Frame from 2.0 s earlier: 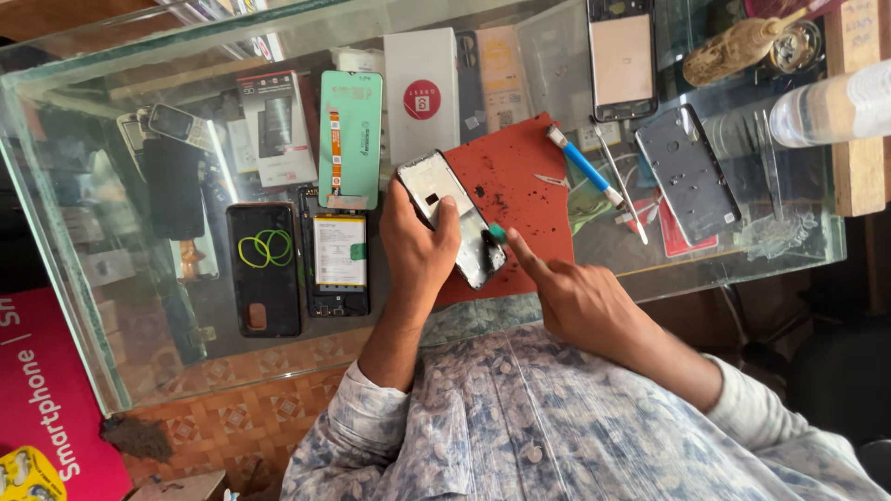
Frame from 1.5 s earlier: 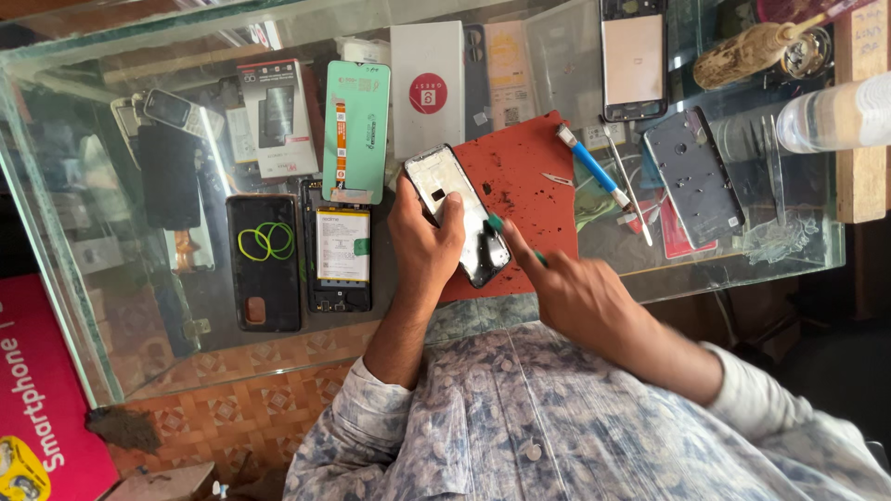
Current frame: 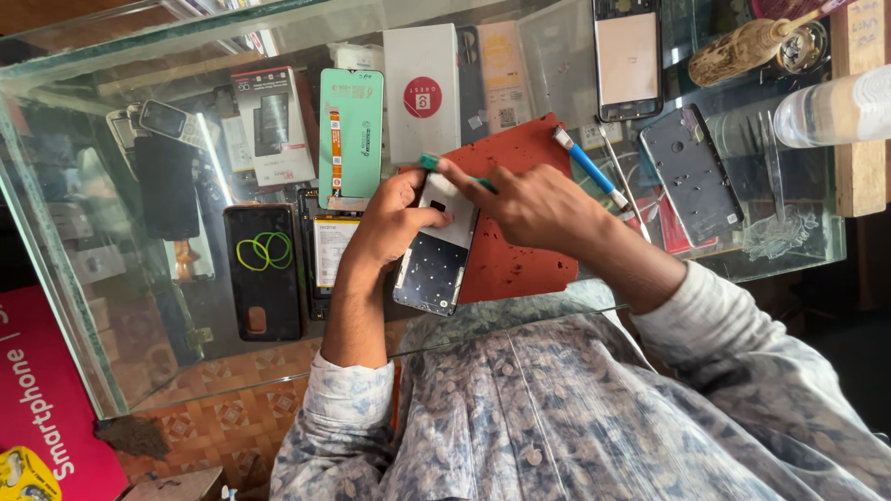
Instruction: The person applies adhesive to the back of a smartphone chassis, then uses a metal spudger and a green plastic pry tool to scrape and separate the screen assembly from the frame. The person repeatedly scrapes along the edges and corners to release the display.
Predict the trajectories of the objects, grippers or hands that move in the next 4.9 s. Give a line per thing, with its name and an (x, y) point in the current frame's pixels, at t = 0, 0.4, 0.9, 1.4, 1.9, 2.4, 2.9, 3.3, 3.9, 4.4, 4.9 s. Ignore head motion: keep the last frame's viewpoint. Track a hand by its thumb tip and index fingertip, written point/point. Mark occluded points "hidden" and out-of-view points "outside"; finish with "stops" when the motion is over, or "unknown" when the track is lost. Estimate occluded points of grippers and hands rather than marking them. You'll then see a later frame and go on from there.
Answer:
silver and black smartphone chassis: (437, 242) (433, 245) (453, 249) (469, 236) (466, 235) (451, 219) (445, 218) (444, 212) (452, 208) stops
green toothbrush: (482, 184) (526, 215) (534, 223) (518, 207) (529, 240) (559, 276) (532, 323) (543, 278) (559, 301) (460, 177) (483, 166)
left hand: (444, 217)/(451, 192) (447, 220)/(452, 173) (456, 224)/(443, 176) (465, 215)/(439, 170) (462, 212)/(433, 169) (445, 203)/(408, 165) (438, 206)/(391, 174) (438, 195)/(401, 160) (445, 185)/(409, 144) (443, 192)/(413, 142) (445, 183)/(412, 138)
right hand: (498, 201)/(447, 165) (544, 231)/(490, 190) (536, 241)/(502, 188) (510, 237)/(498, 172) (523, 269)/(506, 207) (559, 316)/(545, 250) (538, 345)/(508, 277) (540, 298)/(522, 240) (564, 326)/(531, 269) (470, 204)/(434, 149) (482, 190)/(467, 128)

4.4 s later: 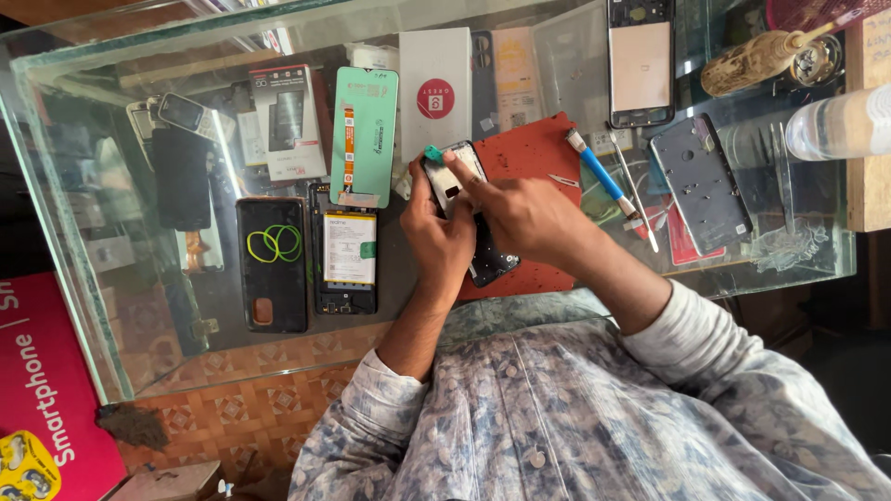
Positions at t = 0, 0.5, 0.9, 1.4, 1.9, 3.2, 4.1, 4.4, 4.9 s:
silver and black smartphone chassis: (471, 214) (468, 215) (468, 216) (469, 220) (472, 226) (450, 237) stops
green toothbrush: (479, 186) (502, 176) (514, 189) (651, 164) (614, 172) stops
small metal blade: (564, 181) (564, 181) (564, 181) (564, 181) (553, 185) (486, 183) (471, 173) stops
left hand: (457, 198)/(430, 148) (460, 190)/(430, 144) (460, 192)/(428, 149) (461, 194)/(436, 148) (466, 199)/(450, 147) (442, 204)/(438, 200) (451, 203)/(443, 192) stops
right hand: (484, 211)/(451, 155) (496, 197)/(485, 136) (507, 210)/(495, 147) (633, 209)/(641, 149) (562, 187)/(571, 180) (497, 179)/(494, 163) (482, 172)/(487, 161) stops

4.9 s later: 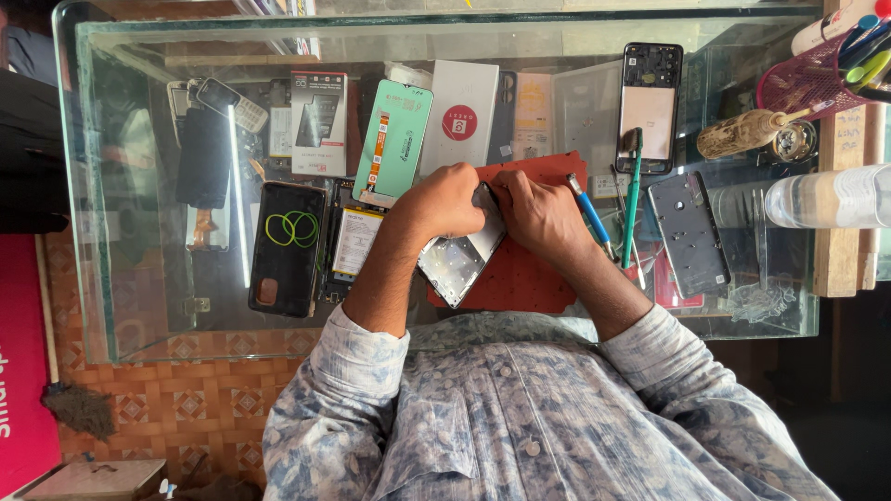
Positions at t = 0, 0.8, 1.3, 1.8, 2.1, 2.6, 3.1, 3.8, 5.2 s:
silver and black smartphone chassis: (462, 246) (462, 246) (463, 246) (466, 249) (482, 264) (485, 217) (484, 214) (454, 221) (454, 241)
small metal blade: (494, 189) (493, 189) hidden hidden hidden hidden hidden (523, 236) hidden
left hand: (466, 214)/(459, 206) (466, 213)/(461, 203) (464, 214)/(458, 203) (480, 219)/(464, 211) (488, 228)/(480, 204) (481, 186)/(466, 154) (478, 188)/(464, 154) (456, 226)/(414, 208) (457, 240)/(419, 212)
right hand: (498, 195)/(506, 184) (500, 193)/(504, 184) (504, 200)/(499, 185) (534, 229)/(520, 213) (531, 230)/(529, 220) (520, 213)/(518, 203) (519, 283)/(520, 273) (530, 246)/(532, 239) (507, 237)/(511, 232)

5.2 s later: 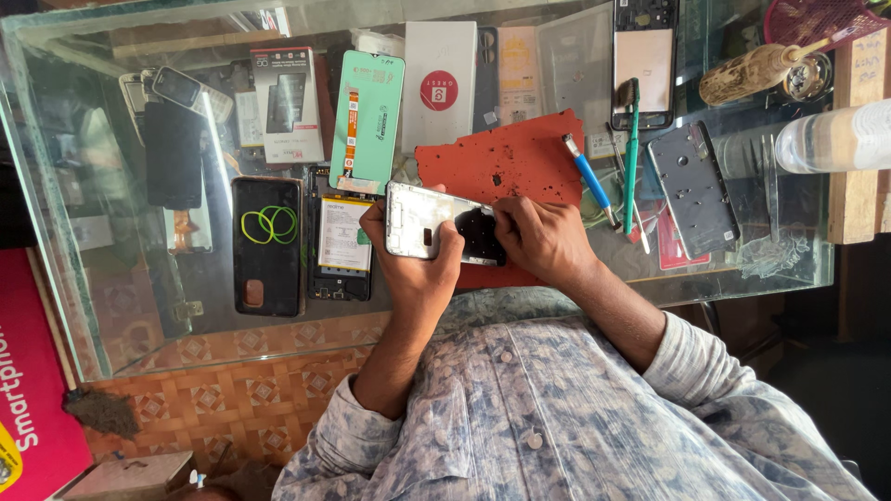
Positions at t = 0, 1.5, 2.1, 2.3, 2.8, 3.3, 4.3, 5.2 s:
silver and black smartphone chassis: (445, 227) (460, 238) (461, 240) (461, 240) (463, 243) (475, 248) (555, 218) (548, 224)
small metal blade: hidden hidden hidden hidden hidden (551, 228) (571, 183) (561, 184)
small black phone bracket: hidden hidden hidden hidden hidden hidden (489, 239) (427, 151)
left hand: (449, 225)/(404, 200) (467, 234)/(411, 203) (469, 236)/(414, 206) (469, 236)/(414, 206) (471, 238)/(418, 210) (472, 251)/(435, 220) (451, 223)/(450, 201) (414, 176)/(418, 157)
right hand: (502, 215)/(505, 210) (526, 243)/(528, 235) (529, 246)/(530, 240) (530, 247)/(529, 241) (526, 258)/(526, 247) (555, 230)/(552, 228) (580, 183)/(577, 182) (571, 187)/(568, 184)

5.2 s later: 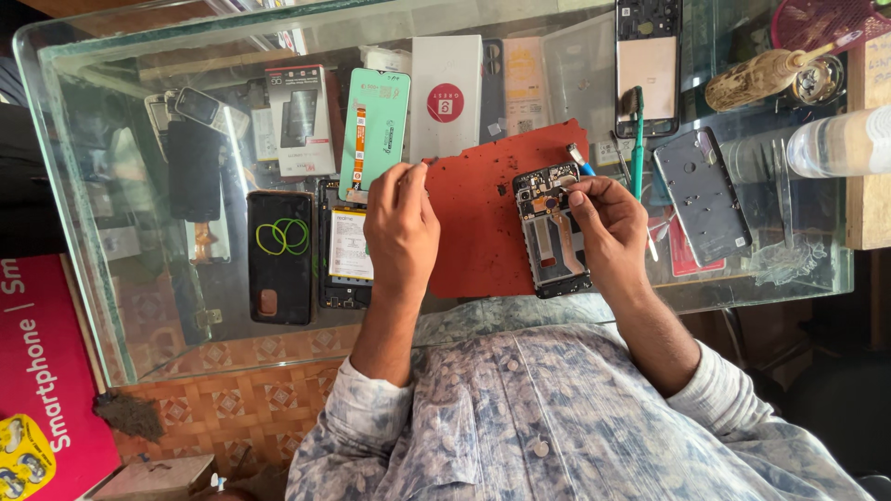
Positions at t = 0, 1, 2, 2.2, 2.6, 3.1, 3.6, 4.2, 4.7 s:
silver and black smartphone chassis: (553, 231) (489, 250) (485, 250) (485, 250) (473, 237) (478, 244) stops
small metal blade: (565, 191) (505, 198) hidden hidden hidden hidden hidden hidden hidden
blue-handled metal scraper: (588, 170) (588, 170) (588, 170) (588, 170) (588, 170) (588, 170) (596, 181) (531, 198) (528, 205)
left hand: (418, 184)/(421, 167) (493, 208)/(470, 175) (478, 203)/(475, 199) (476, 200)/(472, 191) (463, 195)/(457, 178) (468, 206)/(461, 187) (475, 198)/(472, 193) stops
right hand: (575, 194)/(573, 191) (533, 197)/(528, 195) (499, 195)/(503, 188) (503, 214)/(505, 203) (528, 280)/(529, 271) (572, 236)/(577, 239) (587, 184)/(596, 169) (517, 207)/(510, 189) (521, 216)/(512, 188)

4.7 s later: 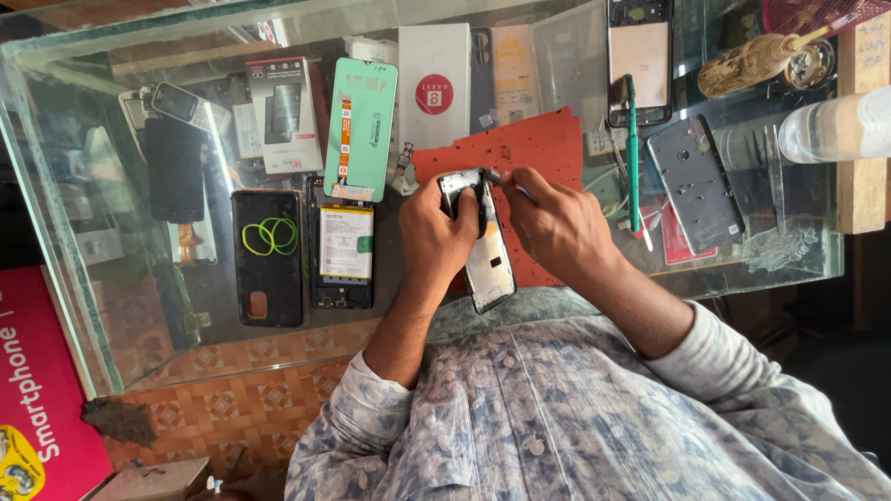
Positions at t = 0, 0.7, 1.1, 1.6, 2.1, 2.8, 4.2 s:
silver and black smartphone chassis: (476, 241) (477, 237) (480, 235) (480, 236) (477, 233) (469, 205) (486, 220)
green toothbrush: (632, 154) (632, 154) (632, 154) (632, 154) (632, 154) (632, 154) (616, 130)
blue-handled metal scraper: (526, 195) (558, 286) (537, 226) (540, 252) (558, 298) (561, 249) (602, 192)
left hand: (469, 189)/(465, 186) (469, 187)/(466, 181) (474, 184)/(469, 180) (474, 186)/(469, 180) (470, 184)/(466, 178) (449, 180)/(439, 166) (477, 163)/(471, 164)
right hand: (516, 207)/(507, 179) (548, 294)/(537, 276) (532, 243)/(522, 218) (533, 268)/(520, 244) (552, 312)/(539, 292) (552, 264)/(547, 255) (616, 155)/(638, 131)

